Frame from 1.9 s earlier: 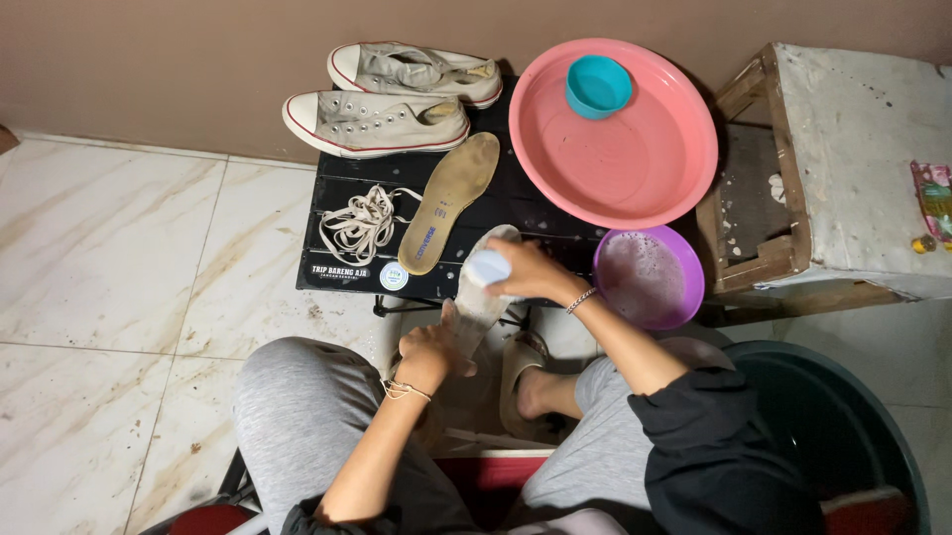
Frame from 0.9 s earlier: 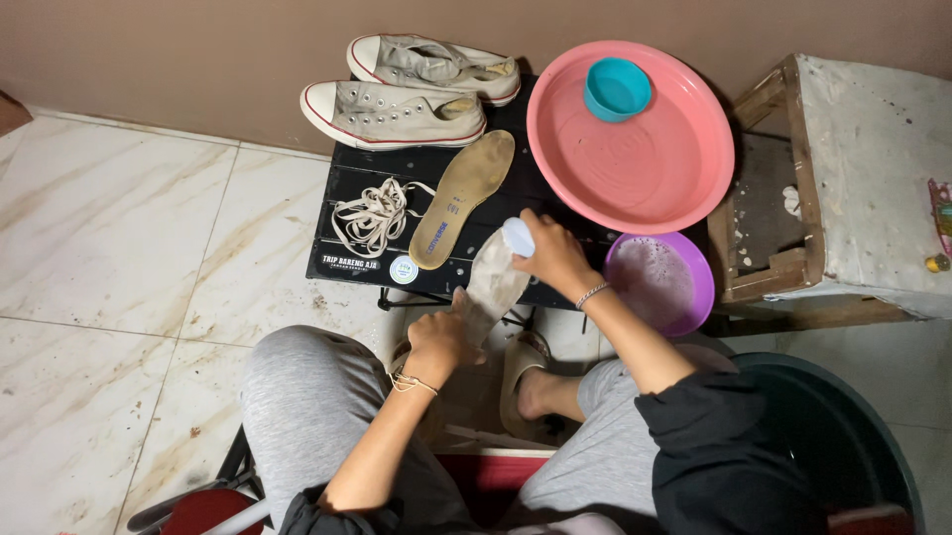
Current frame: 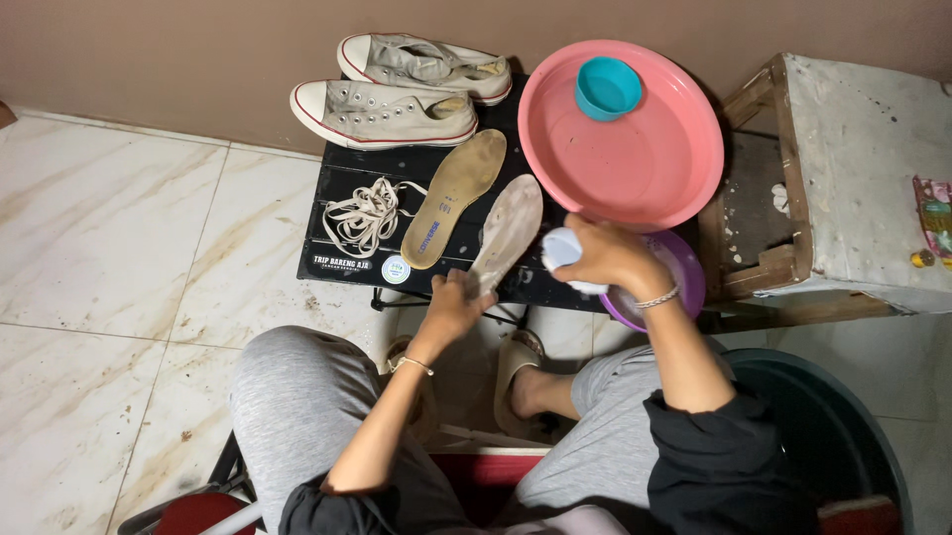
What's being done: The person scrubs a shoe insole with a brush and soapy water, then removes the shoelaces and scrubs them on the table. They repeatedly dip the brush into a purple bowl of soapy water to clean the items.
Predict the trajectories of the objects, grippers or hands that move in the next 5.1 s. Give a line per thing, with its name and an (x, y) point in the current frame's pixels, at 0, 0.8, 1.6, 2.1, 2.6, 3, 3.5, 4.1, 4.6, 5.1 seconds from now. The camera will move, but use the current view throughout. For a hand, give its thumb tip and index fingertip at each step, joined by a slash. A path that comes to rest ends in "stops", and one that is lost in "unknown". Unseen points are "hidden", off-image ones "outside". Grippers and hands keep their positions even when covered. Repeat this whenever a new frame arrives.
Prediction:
soapy tan insole: (504, 235) (500, 249) (504, 247) (505, 243) (502, 243) (484, 269) (482, 270) (472, 280) (482, 257) (490, 259)
white scrub brush: (567, 256) (513, 266) (486, 272) (471, 288) (493, 258) (492, 257) (525, 213) (497, 236) (529, 219) (559, 227)
left hand: (495, 295)/(466, 277) (458, 269)/(484, 279) (450, 279)/(463, 278) (448, 273)/(464, 283) (465, 277)/(465, 281) (456, 297)/(455, 302) (453, 302)/(453, 307) (447, 303)/(449, 305) (455, 296)/(452, 275) (480, 321)/(494, 303)
right hand: (553, 274)/(568, 237) (509, 294)/(506, 245) (491, 293)/(476, 258) (464, 318)/(463, 277) (486, 285)/(491, 248) (489, 278)/(494, 242) (513, 231)/(533, 204) (482, 258)/(501, 224) (515, 227)/(542, 209) (536, 236)/(571, 216)

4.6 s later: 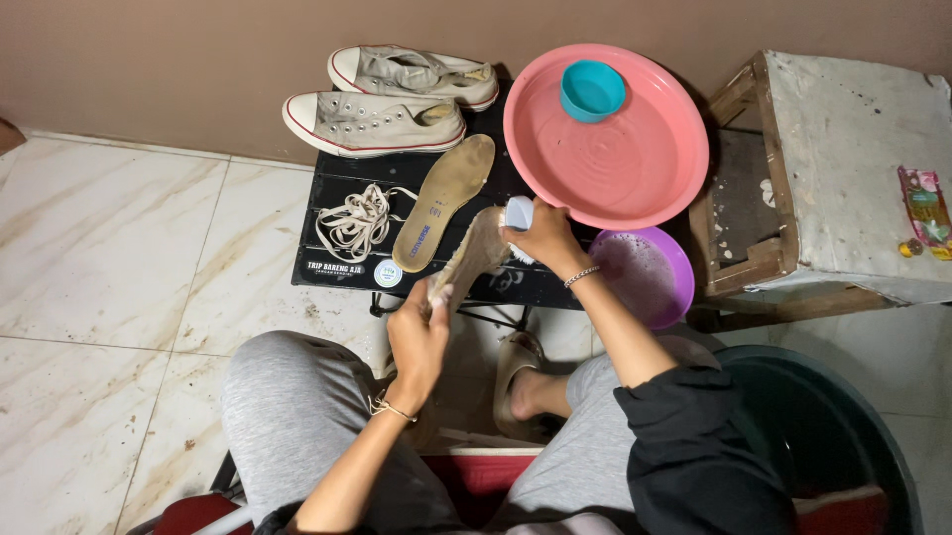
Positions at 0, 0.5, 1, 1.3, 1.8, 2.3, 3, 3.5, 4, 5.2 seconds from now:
soapy tan insole: (469, 259) (478, 261) (478, 268) (480, 262) (459, 244) (447, 198) (480, 229) (485, 218) stops
white scrub brush: (519, 221) (546, 228) (490, 226) (512, 212) (522, 214) (532, 222) (524, 221) (522, 224) (536, 237) (536, 237)
small teal bowl: (592, 91) (592, 91) (592, 91) (592, 91) (592, 91) (592, 91) (592, 91) (592, 91) (592, 91) (564, 125)
left hand: (442, 298)/(440, 277) (470, 322)/(483, 304) (471, 331)/(483, 315) (464, 334)/(482, 308) (410, 293)/(424, 270) (416, 264)/(429, 252) (486, 311)/(444, 267) (484, 289)/(449, 259) (477, 287)/(454, 268) (476, 276)/(458, 261)
right hand: (503, 230)/(530, 211) (522, 237)/(556, 216) (481, 246)/(493, 214) (502, 225)/(527, 197) (508, 226)/(542, 208) (523, 240)/(556, 226) (519, 236)/(538, 221) (501, 222)/(508, 219) (584, 137)/(594, 122) (551, 159)/(569, 153)

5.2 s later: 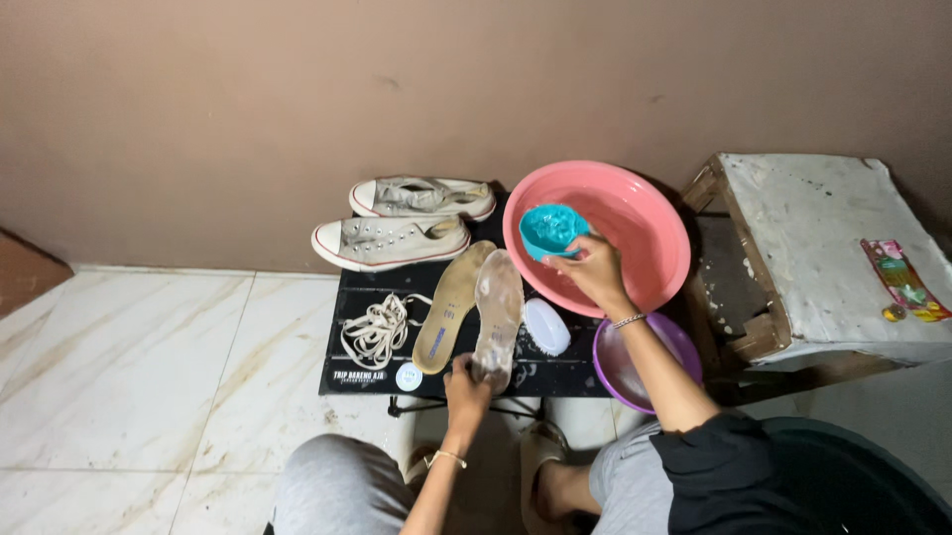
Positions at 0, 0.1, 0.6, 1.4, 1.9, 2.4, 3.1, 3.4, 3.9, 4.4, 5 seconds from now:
soapy tan insole: (497, 317) (491, 319) (464, 318) (468, 320) (463, 318) (464, 317) (461, 309) (454, 308) (445, 317) (446, 310) (419, 311)
small teal bowl: (553, 233) (543, 241) (493, 326) (527, 294) (541, 281) (528, 293) (560, 276) (535, 288) (559, 305) stops
off-white shoelace: (375, 331) (375, 331) (375, 331) (375, 331) (375, 331) (375, 331) (375, 331) (375, 331) (368, 335) (358, 318) (450, 301)
left hand: (490, 371)/(472, 358) (482, 365)/(470, 355) (449, 348)/(447, 340) (448, 341)/(448, 333) (423, 346)/(430, 338) (442, 349)/(439, 342) (458, 373)/(417, 336) (450, 373)/(421, 340) (402, 347)/(378, 311) (346, 310)/(339, 306) (437, 289)/(443, 283)
right hand: (546, 261)/(561, 255) (544, 274)/(561, 265) (515, 355)/(527, 335) (545, 327)/(561, 312) (543, 307)/(564, 296) (536, 313)/(555, 301) (557, 287)/(574, 285) (534, 290)/(543, 271) (452, 372)/(438, 333) (433, 352)/(434, 322) (419, 321)/(428, 313)

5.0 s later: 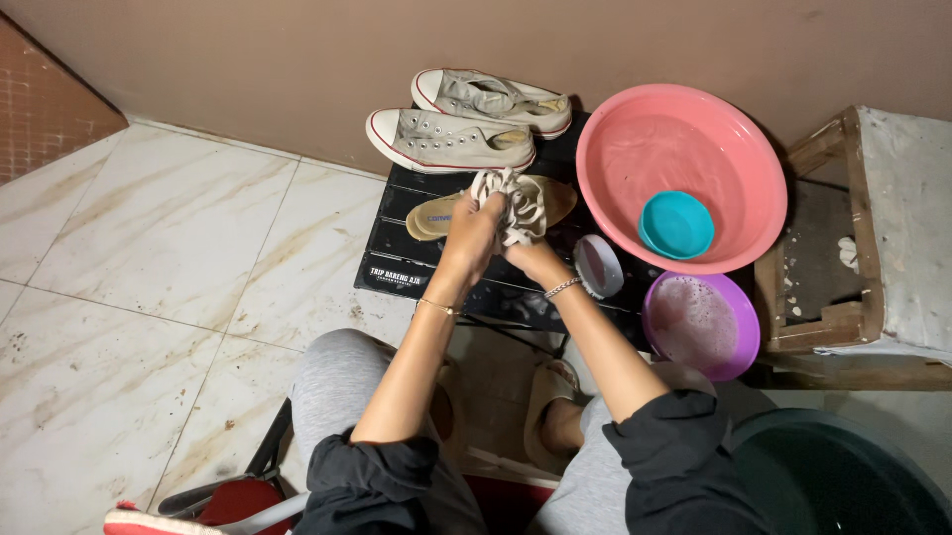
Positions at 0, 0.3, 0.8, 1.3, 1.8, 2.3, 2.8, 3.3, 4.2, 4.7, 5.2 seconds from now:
off-white shoelace: (515, 211) (529, 214) (531, 234) (587, 197) (617, 213) (590, 201) (581, 229) (620, 232) (598, 242) (587, 249) (581, 258)
off-white shoelace: hidden hidden hidden (525, 253) (525, 253) (525, 253) (525, 253) (518, 257) (510, 195) (498, 211) (507, 223)
left hand: (503, 195)/(511, 190) (505, 213)/(501, 187) (523, 216)/(520, 211) (481, 223)/(480, 204) (556, 271)/(561, 232) (519, 196)/(535, 199) (544, 238)/(552, 198) (517, 282)/(517, 246) (500, 202)/(496, 180) (530, 244)/(536, 227) (582, 238)/(593, 233)
right hand: (474, 227)/(483, 222) (553, 229)/(550, 241) (528, 251)/(534, 233) (675, 160)/(668, 170) (667, 189)/(641, 188) (601, 210)/(623, 173) (589, 223)/(584, 222) (614, 203)/(620, 221) (601, 218)/(607, 237) (590, 261)/(584, 233) (594, 238)/(583, 209)

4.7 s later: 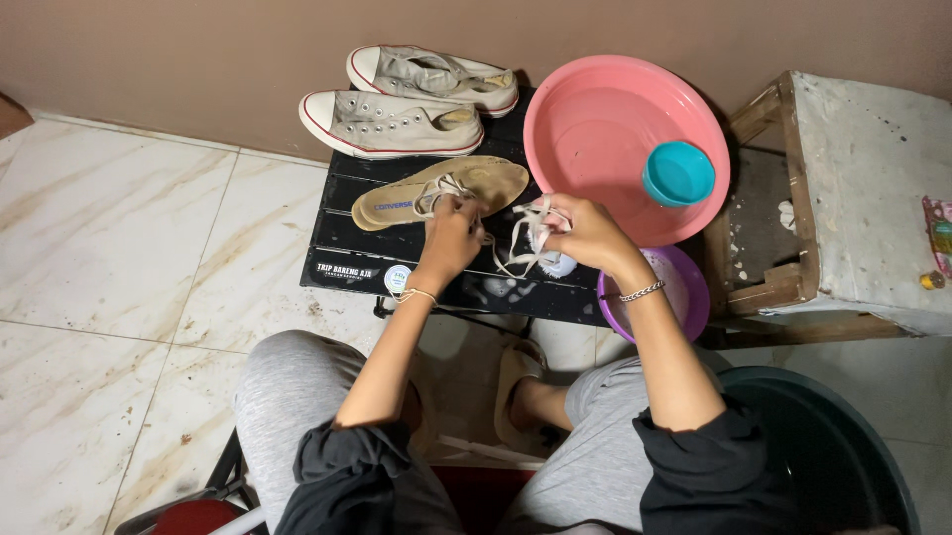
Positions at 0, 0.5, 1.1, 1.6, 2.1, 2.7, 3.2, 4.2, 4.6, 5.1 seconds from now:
white scrub brush: (555, 254) (555, 254) (555, 254) (555, 254) (555, 254) (555, 254) (555, 254) (603, 263) (642, 286) (581, 268)
off-white shoelace: (535, 232) (526, 242) (445, 183) (516, 179) (509, 159) (470, 249) (492, 229) (504, 244) stops
left hand: (482, 229)/(487, 211) (529, 220)/(540, 214) (302, 126)/(294, 112) (393, 182)/(381, 172) (355, 147)/(357, 158) (391, 235)/(390, 234) (404, 250)/(399, 243) (481, 266)/(483, 264) (481, 274)/(484, 273) (474, 287)/(474, 285)
right hand: (541, 243)/(534, 215) (540, 220)/(528, 190) (527, 232)/(531, 247) (588, 175)/(582, 170) (620, 162)/(623, 152) (521, 273)/(518, 252) (549, 200)/(551, 188) (604, 261)/(615, 246) (661, 287)/(653, 278) (560, 246)/(580, 246)

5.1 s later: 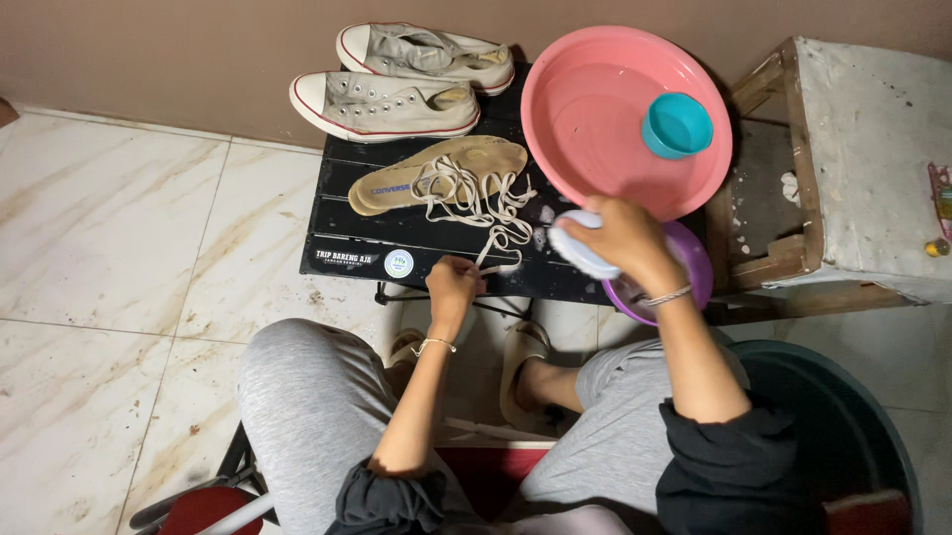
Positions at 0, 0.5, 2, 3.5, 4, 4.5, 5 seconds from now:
white scrub brush: (583, 245) (498, 255) (517, 217) (497, 257) (529, 220) (484, 262) (507, 236)
off-white shoelace: (503, 229) (503, 218) (502, 240) (517, 221) (503, 248) (525, 220) (500, 250)
left hand: (473, 270)/(473, 267) (470, 274)/(474, 272) (470, 279)/(456, 269) (469, 277)/(459, 271) (468, 275)/(457, 269) (465, 273)/(461, 269) (460, 281)/(449, 272)
right hand: (560, 224)/(580, 224) (488, 260)/(502, 256) (506, 226)/(524, 224) (485, 261)/(497, 259) (516, 225)/(530, 223) (468, 270)/(482, 267) (494, 244)/(507, 239)

